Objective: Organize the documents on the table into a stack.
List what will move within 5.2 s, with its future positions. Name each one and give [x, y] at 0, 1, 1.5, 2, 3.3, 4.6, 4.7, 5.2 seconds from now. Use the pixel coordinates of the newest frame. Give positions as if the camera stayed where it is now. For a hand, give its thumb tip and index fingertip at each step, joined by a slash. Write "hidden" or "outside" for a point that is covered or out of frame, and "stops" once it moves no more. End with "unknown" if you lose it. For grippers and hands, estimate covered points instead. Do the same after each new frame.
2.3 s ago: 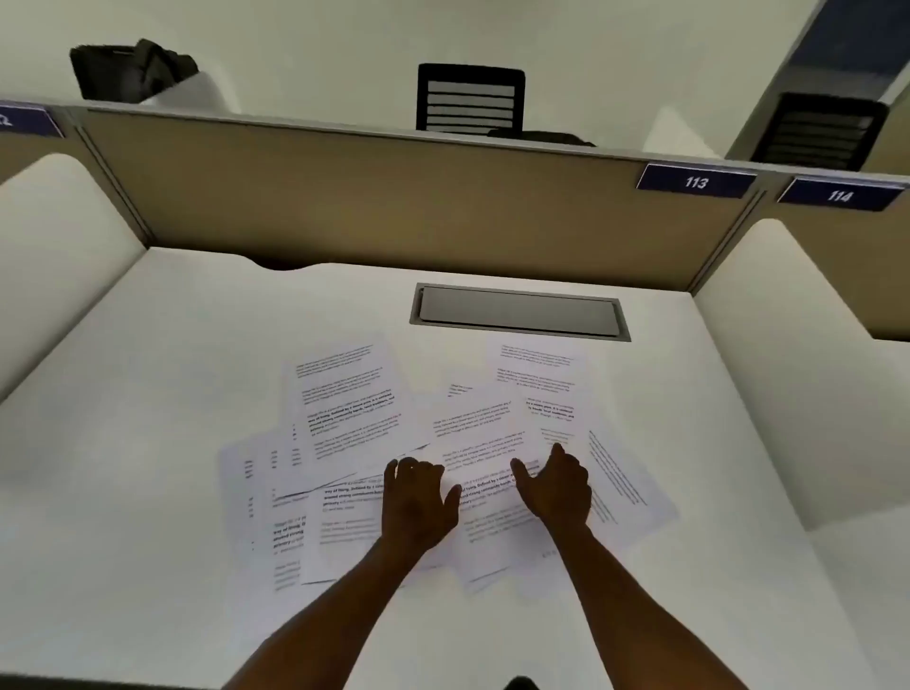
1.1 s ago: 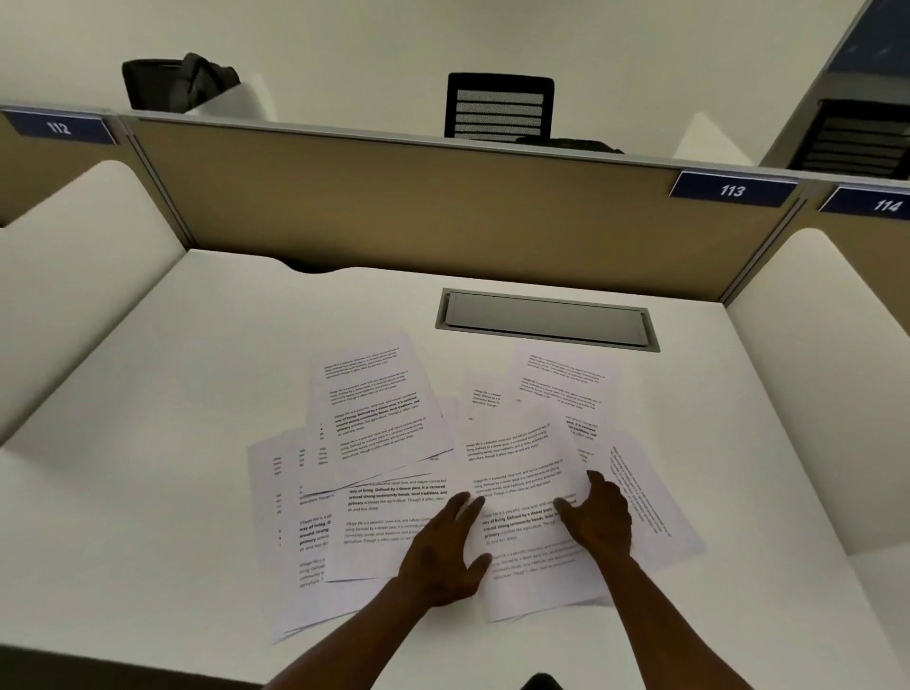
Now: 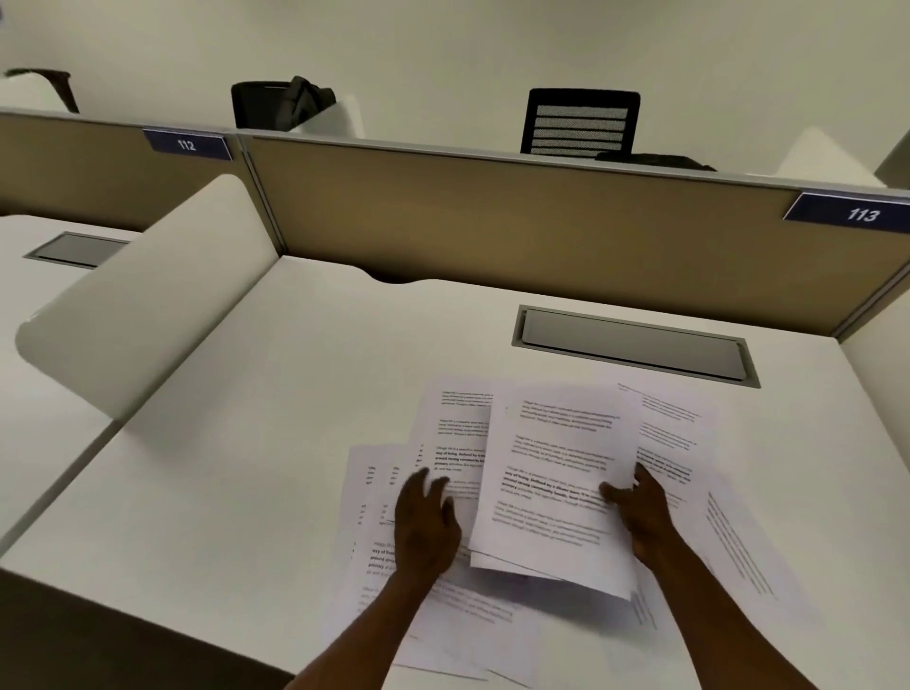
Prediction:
stack of printed white papers: [555, 487] [494, 465] [496, 462] [520, 488] [506, 561] [508, 568] [509, 562] [588, 507]
left hand: [448, 499]/[443, 478] [454, 457]/[414, 444] [466, 446]/[449, 422] [476, 476]/[483, 442] [471, 533]/[426, 507] [469, 533]/[454, 495] [467, 532]/[449, 492] [390, 552]/[359, 534]
right hand: [598, 490]/[614, 460] [520, 471]/[545, 440] [531, 472]/[539, 434] [561, 473]/[547, 469] [529, 565]/[551, 544] [540, 564]/[549, 541] [540, 566]/[556, 528] [618, 537]/[630, 488]

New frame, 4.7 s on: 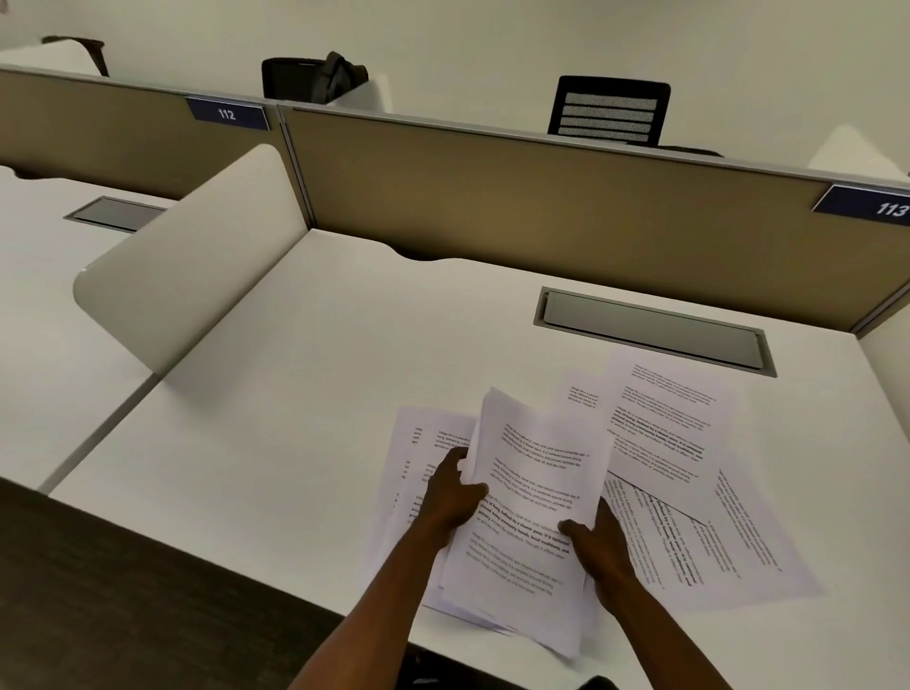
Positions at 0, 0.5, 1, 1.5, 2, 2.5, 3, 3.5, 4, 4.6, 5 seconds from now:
stack of printed white papers: [529, 519] [607, 471] [507, 515] [488, 518] [508, 473] [505, 502] [477, 518] [463, 504] [436, 497] [415, 491] [419, 486]
left hand: [490, 488]/[474, 452] [416, 504]/[386, 487] [420, 509]/[375, 470] [441, 492]/[414, 463] [479, 462]/[476, 420] [465, 496]/[450, 458] [439, 489]/[394, 472] [421, 480]/[382, 466] [390, 484]/[381, 461] [379, 481]/[347, 455] [438, 475]/[407, 435]
right hand: [558, 525]/[574, 492] [636, 499]/[648, 456] [554, 525]/[570, 485] [534, 527]/[551, 485] [544, 484]/[547, 461] [548, 501]/[562, 462] [517, 514]/[537, 470] [504, 494]/[523, 460] [481, 498]/[498, 462] [459, 524]/[478, 467] [563, 514]/[592, 480]

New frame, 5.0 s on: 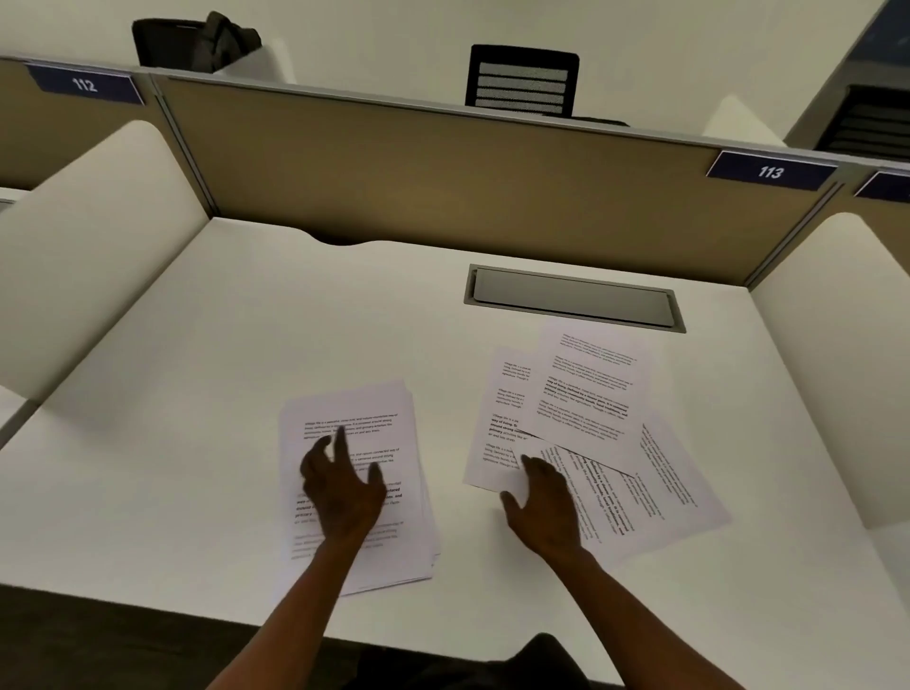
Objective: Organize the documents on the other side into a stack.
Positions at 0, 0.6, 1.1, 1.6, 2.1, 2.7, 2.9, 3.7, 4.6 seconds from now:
second stack of printed white papers: [586, 441] [601, 460] [603, 456] [617, 458] [623, 467] [634, 462] [636, 465] [642, 483] [639, 497]
left hand: [375, 469]/[339, 433] [550, 475]/[537, 436] [547, 512]/[545, 466] [543, 514]/[537, 471] [542, 480]/[527, 441] [528, 459]/[552, 431] [528, 462]/[552, 442] [562, 480]/[557, 467] [555, 484]/[527, 443]
right hand: [503, 488]/[528, 451] [552, 565]/[558, 525] [584, 490]/[595, 446] [611, 547]/[623, 525] [582, 573]/[593, 543] [582, 593]/[613, 524] [593, 597]/[619, 520] [609, 568]/[674, 512] [617, 545]/[680, 523]

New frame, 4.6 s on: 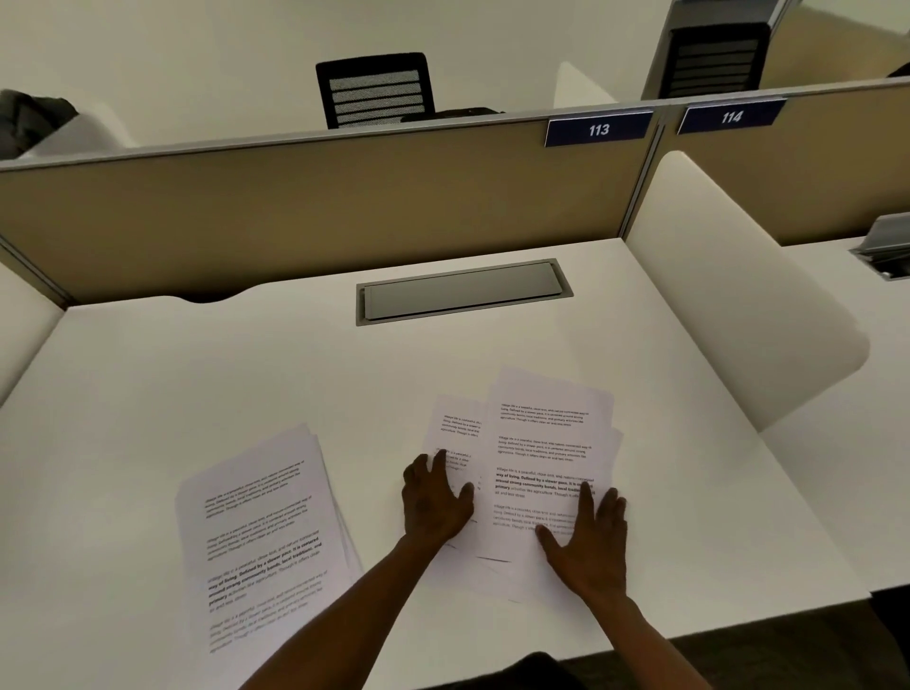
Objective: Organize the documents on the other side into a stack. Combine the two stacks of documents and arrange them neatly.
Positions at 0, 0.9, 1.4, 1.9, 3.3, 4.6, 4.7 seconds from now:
stack of printed white papers: [264, 548] [264, 548] [264, 548] [264, 548] [252, 567] [256, 552] [264, 542]
second stack of printed white papers: [529, 477] [518, 483] [504, 471] [449, 452] hidden hidden hidden
left hand: [469, 483]/[438, 450] [496, 473]/[477, 443] [465, 470]/[465, 434] [401, 447]/[393, 417] [225, 551]/[174, 558] [223, 525]/[198, 507] [231, 523]/[187, 502]
right hand: [539, 523]/[592, 482] [526, 521]/[569, 475] [548, 464]/[540, 463] [487, 454]/[484, 429] [280, 521]/[324, 478] [301, 521]/[304, 500] [307, 505]/[309, 479]

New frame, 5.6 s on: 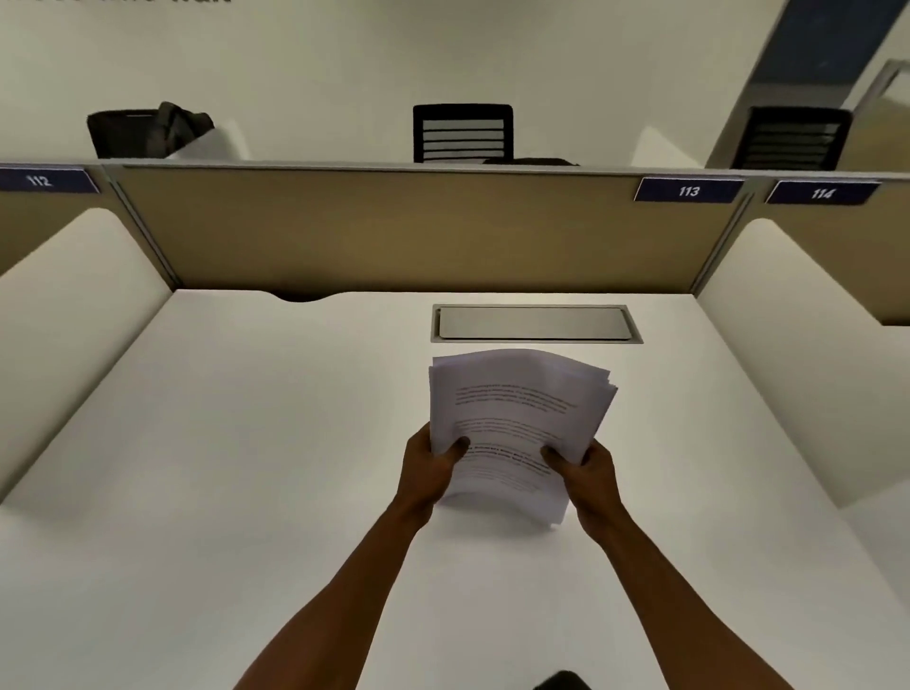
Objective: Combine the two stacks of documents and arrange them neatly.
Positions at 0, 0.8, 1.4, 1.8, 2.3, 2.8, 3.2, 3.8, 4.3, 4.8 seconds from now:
stack of printed white papers: [512, 434] [515, 443] [514, 443] [521, 443] [510, 449] [504, 487] [505, 477] [532, 453] [506, 420] [509, 452]
left hand: [468, 439]/[462, 422] [468, 444]/[458, 424] [455, 432]/[433, 405] [472, 384]/[475, 348] [424, 413]/[425, 406] [426, 464]/[423, 446] [427, 465]/[426, 449] [486, 430]/[469, 364] [448, 403]/[451, 393] [455, 438]/[457, 423]
right hand: [541, 449]/[548, 432] [545, 461]/[553, 442] [558, 454]/[557, 437] [563, 422]/[549, 413] [588, 462]/[577, 426] [561, 488]/[566, 469] [564, 489]/[569, 467] [570, 426]/[568, 425] [634, 414]/[591, 373] [541, 454]/[541, 434]

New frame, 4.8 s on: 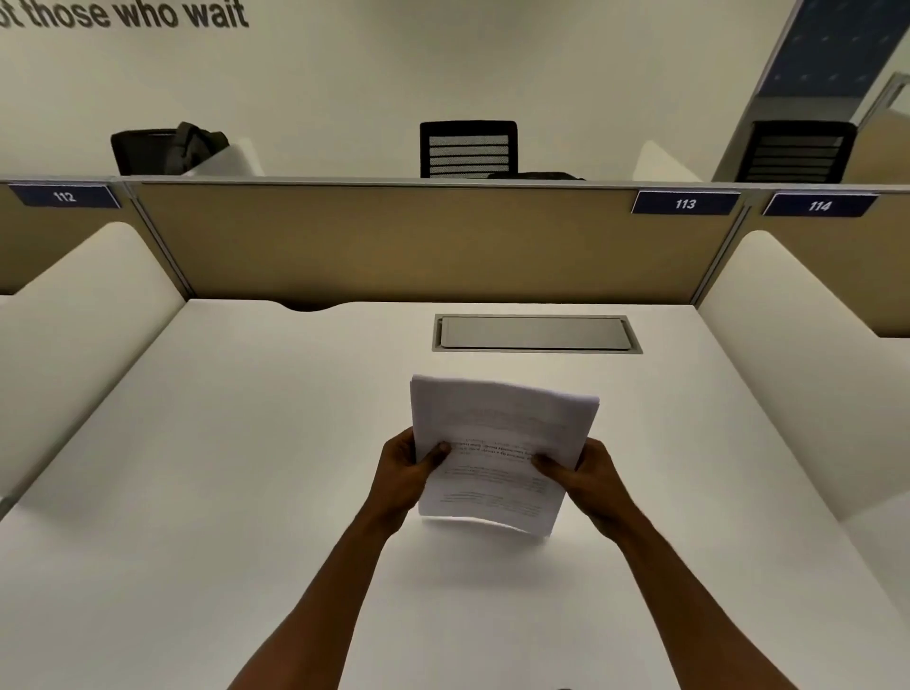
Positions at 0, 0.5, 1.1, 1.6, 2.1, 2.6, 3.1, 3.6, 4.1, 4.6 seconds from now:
stack of printed white papers: [498, 455] [500, 457] [513, 450] [498, 437] [499, 450] [491, 474] [490, 472] [507, 454] [468, 452] [400, 445]
left hand: [448, 442]/[451, 428] [451, 455]/[454, 441] [468, 396]/[431, 330] [451, 381]/[459, 375] [418, 421]/[420, 415] [414, 457]/[415, 445] [413, 460]/[415, 446] [396, 437]/[370, 415] [417, 397]/[424, 391] [333, 391]/[343, 380]
right hand: [532, 458]/[532, 439] [530, 475]/[531, 456] [538, 444]/[534, 430] [564, 451]/[559, 432] [575, 454]/[573, 439] [561, 481]/[564, 470] [558, 479]/[562, 469] [561, 425]/[554, 415] [499, 377]/[488, 371] [424, 357]/[414, 354]

